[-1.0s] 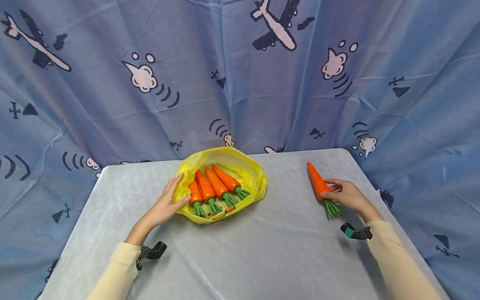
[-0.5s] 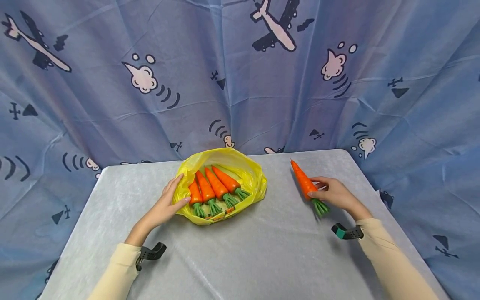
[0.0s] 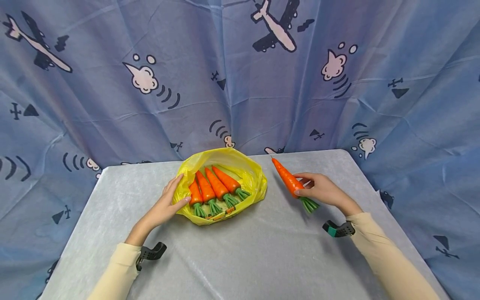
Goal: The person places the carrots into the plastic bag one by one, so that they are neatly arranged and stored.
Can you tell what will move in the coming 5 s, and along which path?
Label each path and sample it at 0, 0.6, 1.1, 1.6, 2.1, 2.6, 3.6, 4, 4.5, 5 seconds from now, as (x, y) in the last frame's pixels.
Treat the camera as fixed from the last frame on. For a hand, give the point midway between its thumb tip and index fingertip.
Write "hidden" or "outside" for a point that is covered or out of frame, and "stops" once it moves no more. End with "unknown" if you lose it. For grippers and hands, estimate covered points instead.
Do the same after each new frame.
orange carrot with green leaves: (290, 181) (273, 181) (260, 178) (246, 174) (236, 172) (231, 171) (233, 172) (233, 172) (232, 172) hidden
right hand: (301, 184) (284, 183) (271, 179) (256, 176) (246, 172) (241, 171) stops

